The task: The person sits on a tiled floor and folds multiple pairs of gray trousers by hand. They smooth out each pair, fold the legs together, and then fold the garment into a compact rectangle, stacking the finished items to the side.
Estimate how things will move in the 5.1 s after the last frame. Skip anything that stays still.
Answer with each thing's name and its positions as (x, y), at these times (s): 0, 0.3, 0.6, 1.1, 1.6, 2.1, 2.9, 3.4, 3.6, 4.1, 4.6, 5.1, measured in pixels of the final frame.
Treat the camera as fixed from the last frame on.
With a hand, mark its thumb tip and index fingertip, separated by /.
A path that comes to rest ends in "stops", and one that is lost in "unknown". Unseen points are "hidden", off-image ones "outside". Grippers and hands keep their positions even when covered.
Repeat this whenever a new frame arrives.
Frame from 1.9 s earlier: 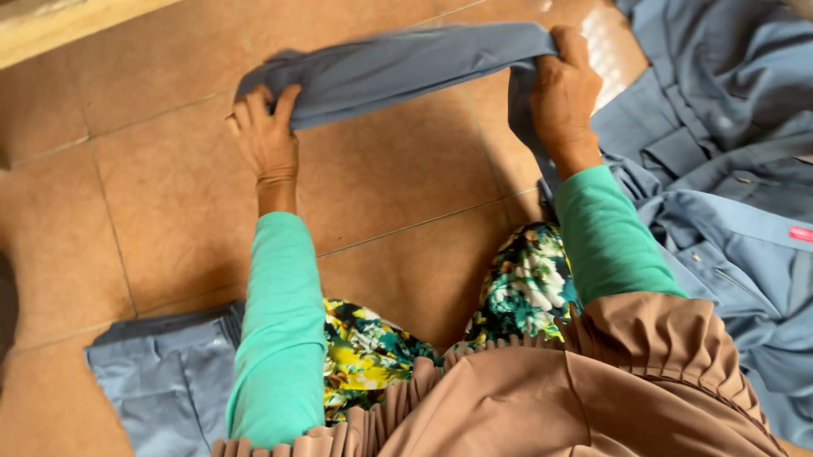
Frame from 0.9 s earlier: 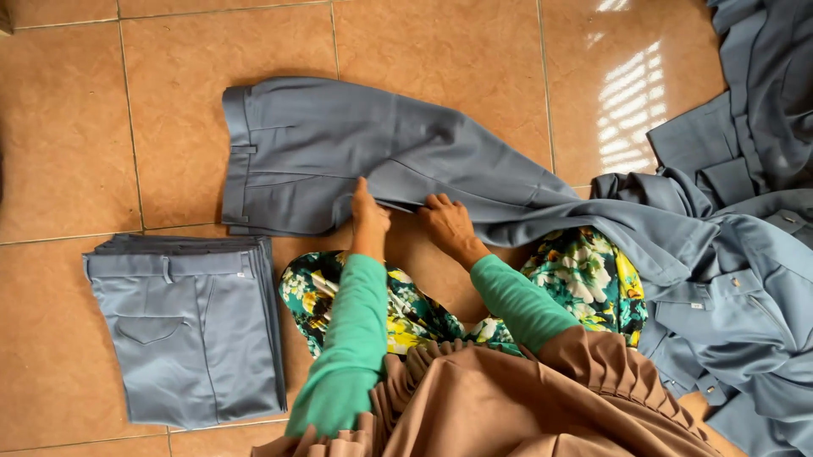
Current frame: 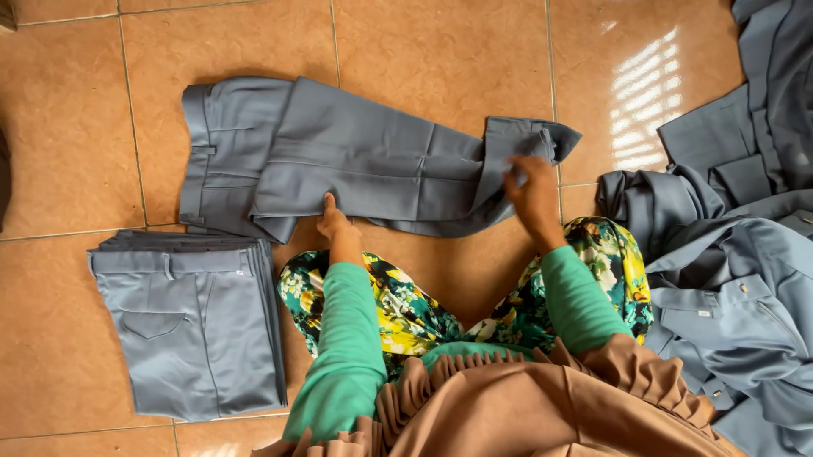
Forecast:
gray trousers: (368, 163) (367, 162) (349, 143) (355, 156) (354, 149) (363, 147) (373, 153) (373, 152) (368, 151) (434, 160) (387, 155) (372, 155)
left hand: (327, 188)/(323, 207) (329, 170)/(322, 194) (254, 165)/(259, 185) (333, 185)/(319, 211) (341, 195)/(331, 215) (341, 191)/(334, 208) (340, 191)/(323, 200) (337, 194)/(295, 215) (377, 190)/(359, 174) (524, 193)/(517, 172) (394, 159)/(411, 168) (393, 185)/(377, 166)
right hand: (508, 176)/(507, 161) (509, 168)/(531, 154) (520, 127)/(534, 125) (501, 119)/(512, 101) (385, 71)/(411, 44) (503, 150)/(520, 131) (560, 151)/(567, 146) (531, 166)/(565, 158) (530, 165)/(548, 161) (682, 127)/(690, 97) (454, 177)/(457, 143) (517, 168)/(526, 145)

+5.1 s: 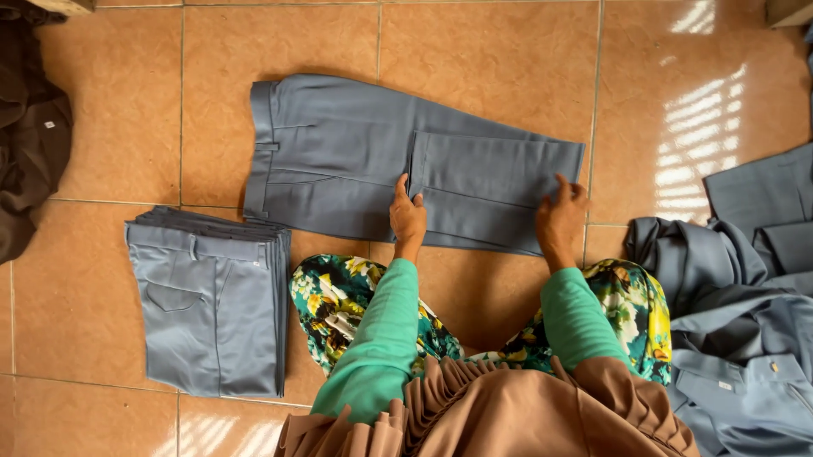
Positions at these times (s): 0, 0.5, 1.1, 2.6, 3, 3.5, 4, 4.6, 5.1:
gray trousers: (400, 165) (396, 170) (463, 175) (489, 178) (472, 186) (426, 188) (470, 183) (461, 208) (450, 206)
left hand: (418, 197)/(404, 175) (408, 214)/(406, 187) (501, 279)/(488, 246) (428, 220)/(395, 208) (424, 231)/(419, 227) (461, 206)/(441, 164) (479, 257)/(473, 274) (456, 277)/(439, 268) (386, 276)/(385, 254)
right hand: (547, 198)/(559, 176) (553, 213)/(560, 215) (526, 168)/(542, 165) (490, 269)/(515, 222) (490, 279)/(505, 227) (477, 256)/(473, 247) (498, 243)/(492, 245) (536, 200)/(532, 205) (499, 150)/(506, 135)

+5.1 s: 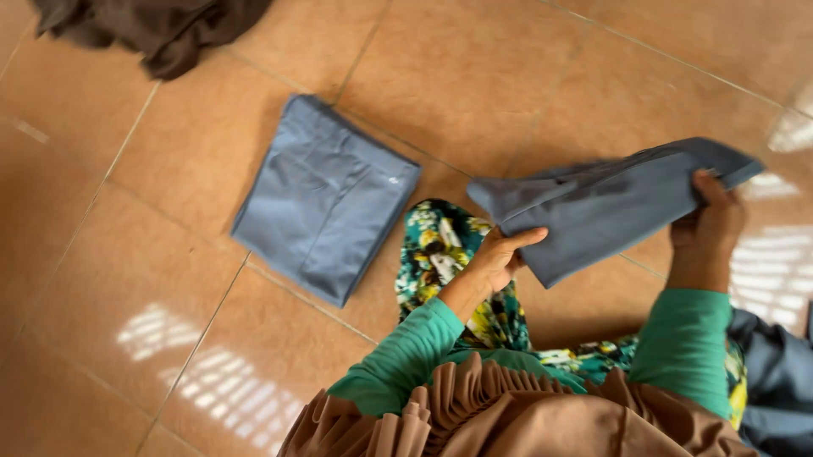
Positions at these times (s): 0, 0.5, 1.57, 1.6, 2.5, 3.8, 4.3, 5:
gray trousers: (610, 206) (312, 154) (324, 196) stops
left hand: (544, 233)/(541, 217) (314, 250)/(275, 221) (342, 213)/(320, 192) (352, 207)/(332, 183) (440, 178)/(434, 152) (692, 289)/(702, 270) (768, 451)/(782, 439) outside
right hand: (694, 176)/(706, 166) (394, 117)/(408, 101) (391, 181)/(388, 151) (387, 184)/(382, 154) (447, 189)/(456, 157) (703, 304)/(741, 298) outside outside

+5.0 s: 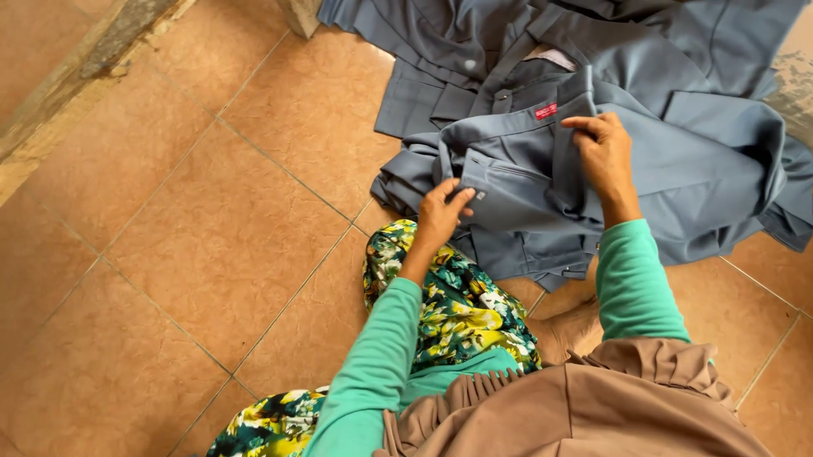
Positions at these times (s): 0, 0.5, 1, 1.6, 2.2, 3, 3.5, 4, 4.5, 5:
gray trousers: (616, 171) (548, 193) (513, 184) (473, 177) (359, 193) (284, 273) (271, 282) (216, 341) stops
left hand: (471, 192)/(469, 187) (388, 196)/(340, 207) (322, 163)/(270, 159) (311, 208)/(313, 220) (247, 319)/(259, 324) (249, 400)/(215, 410) (240, 341)/(267, 343) (224, 405)/(203, 420) (265, 338)/(286, 347) (276, 333)/(293, 339)
right hand: (576, 136)/(565, 122) (396, 225)/(403, 232) (446, 225)/(447, 217) (444, 231)/(439, 219) (325, 242)/(326, 240) (303, 319)/(308, 313) (313, 309)/(317, 307) (307, 311)/(312, 313) (335, 261)/(327, 244) (352, 201)/(366, 199)

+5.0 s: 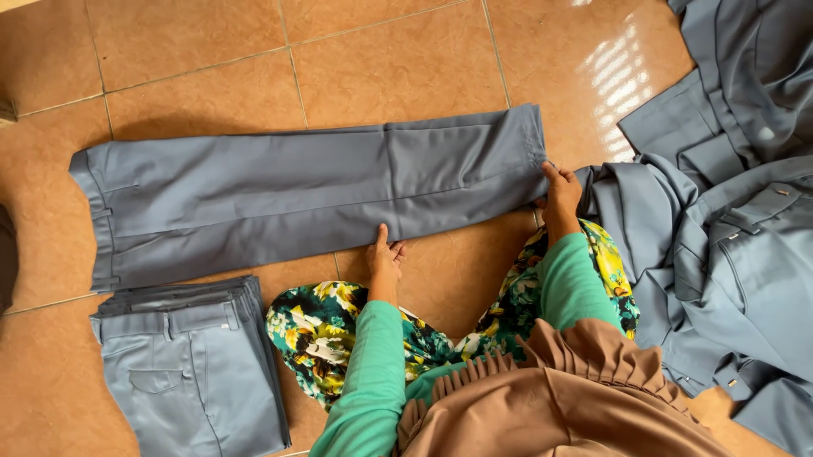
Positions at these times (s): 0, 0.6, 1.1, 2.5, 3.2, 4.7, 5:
gray trousers: (324, 193) (327, 192) (327, 189) (345, 189) (349, 200) (411, 204) (411, 200)
left hand: (385, 224)/(389, 238) (376, 218)/(386, 230) (378, 213)/(381, 223) (400, 229)/(406, 259) (444, 202)/(454, 200) (438, 261)/(439, 232) (480, 275)/(465, 260)
right hand: (543, 164)/(552, 171) (526, 127)/(545, 107) (543, 170)/(556, 151) (561, 166)/(572, 166) (461, 158)/(471, 143) (539, 210)/(546, 180) (440, 200)/(449, 167)

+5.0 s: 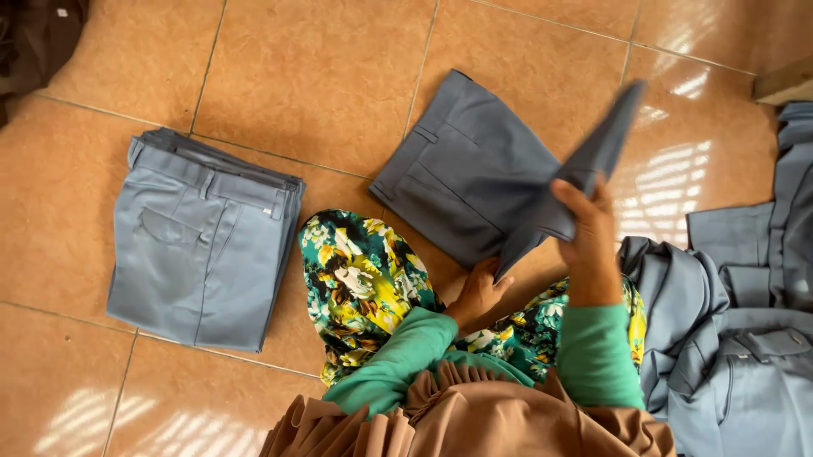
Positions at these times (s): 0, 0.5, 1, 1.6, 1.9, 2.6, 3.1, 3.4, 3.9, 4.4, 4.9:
gray trousers: (502, 178) (479, 177) (506, 182) (470, 208) (443, 194) (485, 175) (478, 193) (509, 193) (266, 175) (184, 253) (181, 254)
left hand: (514, 277)/(505, 258) (506, 286)/(501, 291) (439, 205)/(411, 185) (445, 216)/(428, 202) (490, 174)/(444, 138) (493, 231)/(470, 238) (483, 251)/(457, 253) (468, 234)/(451, 221) (226, 259)/(220, 240) (210, 334)/(181, 333) (187, 328)/(144, 332)
right hand: (555, 185)/(575, 161) (495, 230)/(505, 204) (487, 258)/(517, 218) (509, 275)/(502, 233) (494, 266)/(487, 247) (500, 245)/(502, 239) (542, 176)/(545, 185) (569, 148)/(573, 147) (343, 82)/(343, 57) (258, 233)/(283, 207) (283, 198)/(286, 168)

